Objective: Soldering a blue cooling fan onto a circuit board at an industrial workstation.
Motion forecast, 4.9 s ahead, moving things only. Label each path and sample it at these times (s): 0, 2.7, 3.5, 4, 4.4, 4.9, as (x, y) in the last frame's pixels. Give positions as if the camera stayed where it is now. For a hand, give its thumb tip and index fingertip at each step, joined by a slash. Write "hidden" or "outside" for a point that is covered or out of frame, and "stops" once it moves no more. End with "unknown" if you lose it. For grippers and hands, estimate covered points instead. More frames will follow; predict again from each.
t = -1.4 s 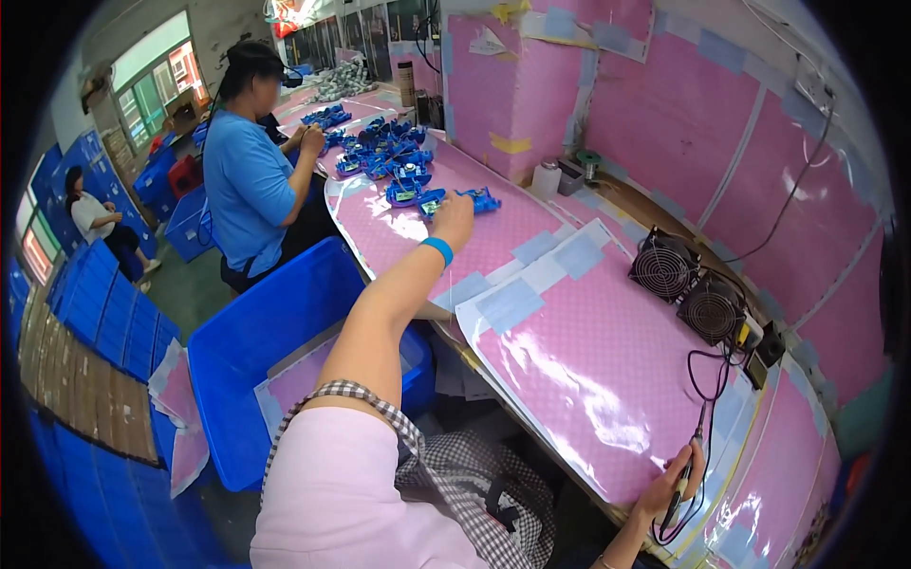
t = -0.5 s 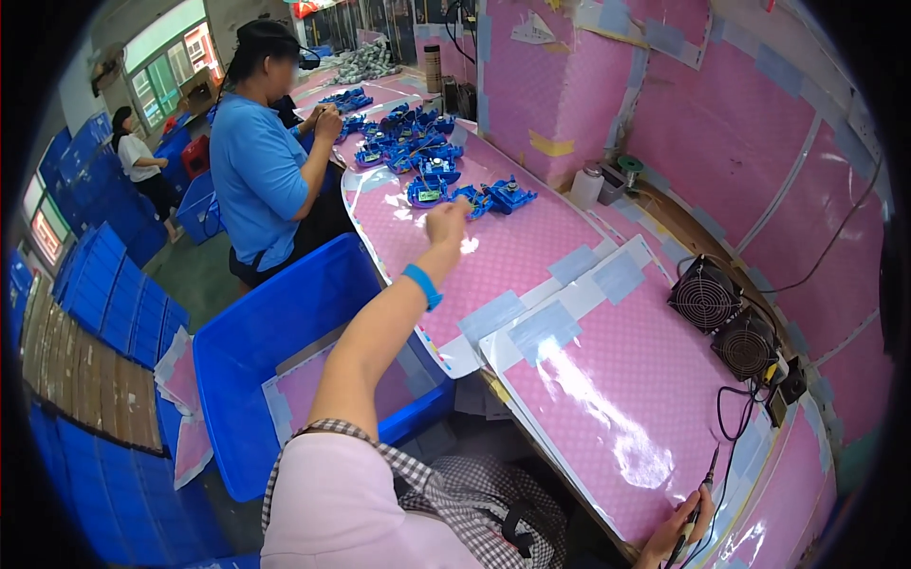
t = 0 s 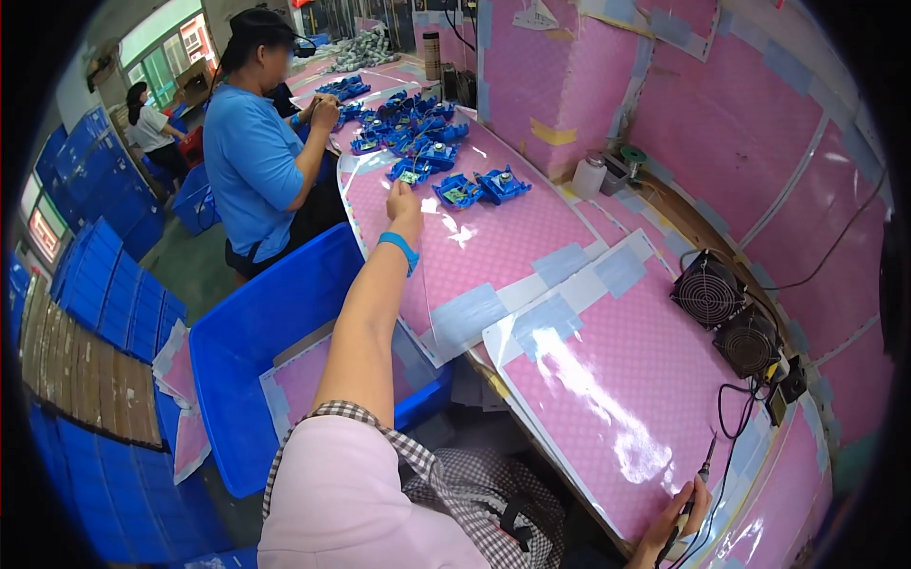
soldering iron: (692, 498) hidden (776, 561) (781, 524) (721, 466) (722, 484)
blue shell with speaker: hidden hidden (797, 544) (798, 503) (714, 460) (722, 450)
blue shell with circuit board: hidden hidden (785, 553) (785, 505) (710, 483) (693, 487)

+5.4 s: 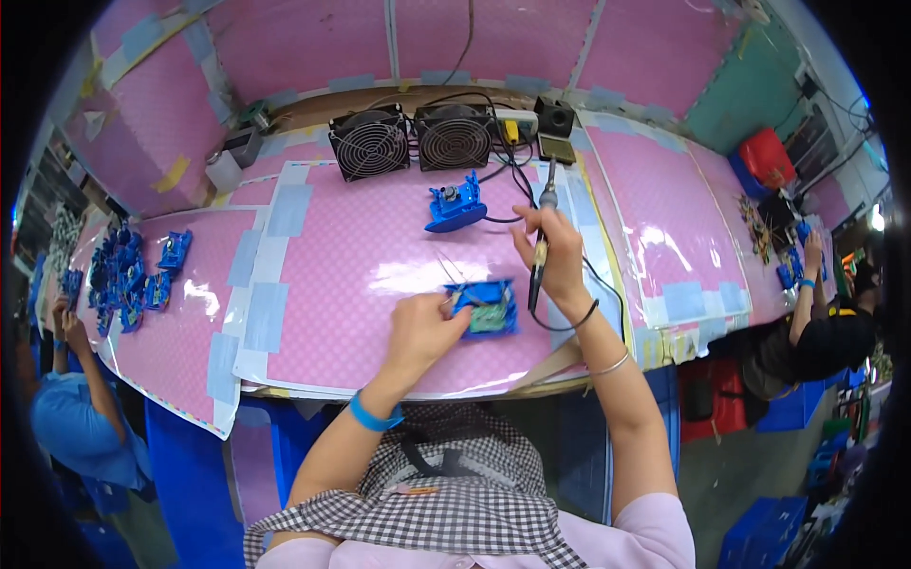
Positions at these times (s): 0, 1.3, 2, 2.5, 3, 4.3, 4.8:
soldering iron: (542, 235) (525, 337) (515, 327) (517, 327) (536, 322) stops
solder wire: (450, 270) (389, 293) (388, 288) (390, 287) (385, 278) hidden (453, 286)
blue shell with circuit board: (483, 309) (435, 350) stops
left hand: (466, 311)/(441, 319) (386, 315)/(393, 307) (391, 319)/(399, 302) (396, 317)/(403, 304) (420, 314)/(425, 307) (428, 291)/(426, 285) (435, 301)/(435, 292)
right hand: (516, 228)/(535, 229) (515, 329)/(507, 318) (506, 317)/(497, 306) (509, 315)/(500, 304) (526, 305)/(517, 297) stops

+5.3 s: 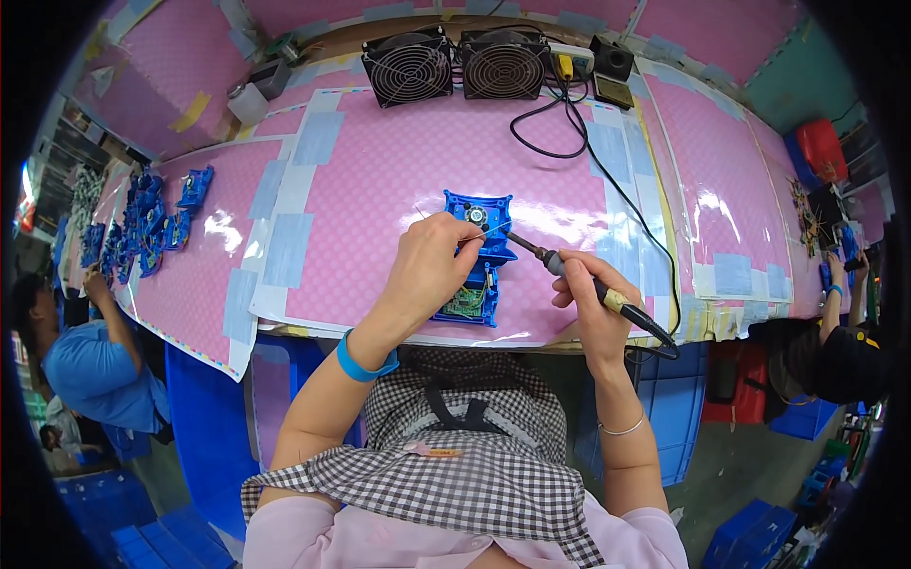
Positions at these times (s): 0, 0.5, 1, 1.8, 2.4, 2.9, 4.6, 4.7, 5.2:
soldering iron: (581, 277) (589, 284) (598, 291) (569, 285) (581, 280) (591, 277) (579, 259) (584, 267) (545, 268)
solder wire: (494, 229) (494, 229) (490, 226) hidden hidden hidden hidden hidden (414, 244)
left hand: (476, 241)/(476, 233) (477, 241)/(477, 231) (471, 233)/(469, 224) (459, 228)/(455, 224) (462, 239)/(459, 227) (462, 238)/(463, 227) (253, 209)/(253, 207) (246, 197)/(246, 199) (485, 241)/(504, 272)

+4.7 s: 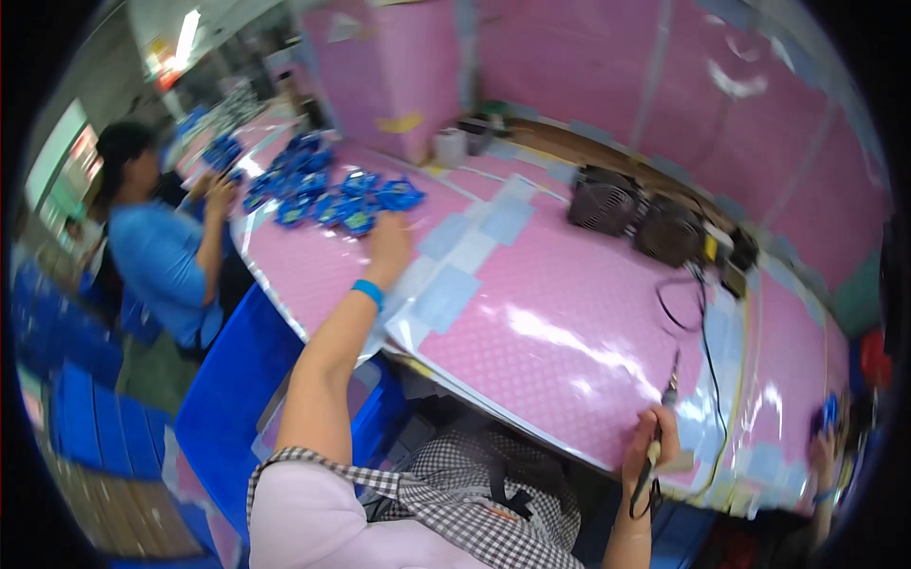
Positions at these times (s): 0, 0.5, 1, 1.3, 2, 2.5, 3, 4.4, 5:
soldering iron: (663, 415) (643, 406) (742, 410) (756, 421) (752, 422) (754, 420) hidden (755, 418) (755, 418)
solder wire: hidden (587, 355) (703, 377) (739, 382) (750, 375) (753, 372) hidden (718, 421) (716, 421)
dirty brown sponge: (733, 280) (733, 280) (733, 280) (733, 280) (727, 265) (732, 255) (731, 265) (731, 277) (736, 264)
left hand: (411, 230)/(410, 231) (633, 372)/(626, 397) (615, 266)/(618, 273) (714, 300)/(716, 289) (725, 260)/(724, 249) (733, 252)/(728, 244) (732, 257)/(730, 249) (732, 268)/(735, 270) (740, 252)/(741, 252)
right hand: (651, 414)/(649, 408) (610, 405)/(626, 399) (723, 394)/(726, 399) (749, 399)/(753, 406) stops

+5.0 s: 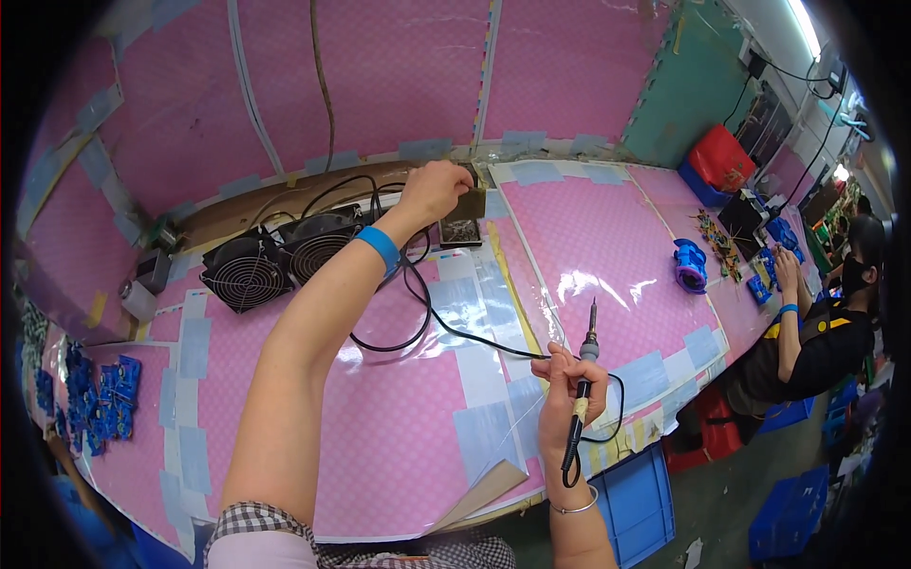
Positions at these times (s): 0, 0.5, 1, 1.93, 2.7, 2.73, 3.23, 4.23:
soldering iron: (587, 370) (584, 369) (584, 370) (585, 371) (575, 374) (572, 374) (565, 377) (559, 379)
solder wire: (532, 407) (527, 408) (525, 409) (525, 411) (520, 339) (518, 338) (511, 337) (501, 334)
left hand: (462, 189)/(466, 187) (461, 202)/(462, 201) (462, 191)/(468, 189) (457, 181)/(457, 184) (445, 196)/(451, 196) (445, 196)/(451, 196) (445, 227)/(443, 227) (437, 227)/(443, 212)
right hand: (556, 359)/(569, 364) (554, 359)/(567, 364) (555, 356)/(568, 362) (555, 360)/(567, 365) (544, 364)/(556, 371) (540, 365)/(553, 373) (533, 366)/(547, 373) (528, 364)/(540, 373)

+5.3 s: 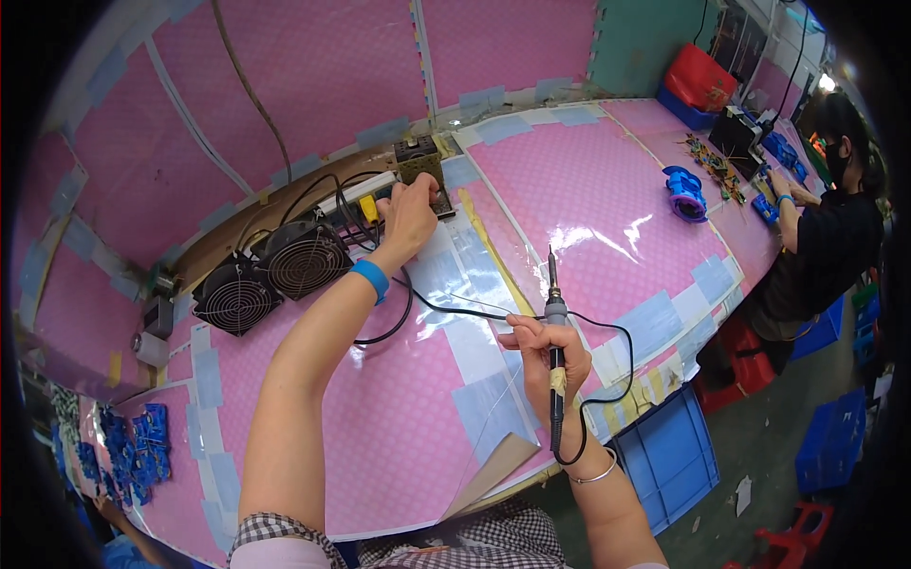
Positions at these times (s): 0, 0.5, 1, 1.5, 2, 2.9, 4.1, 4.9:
left hand: (422, 212)/(435, 191) (413, 208)/(429, 190) (415, 207)/(428, 194) (406, 217)/(423, 197) (408, 220)/(422, 198) (418, 220)/(437, 189) (419, 221)/(431, 212) (408, 219)/(427, 201)

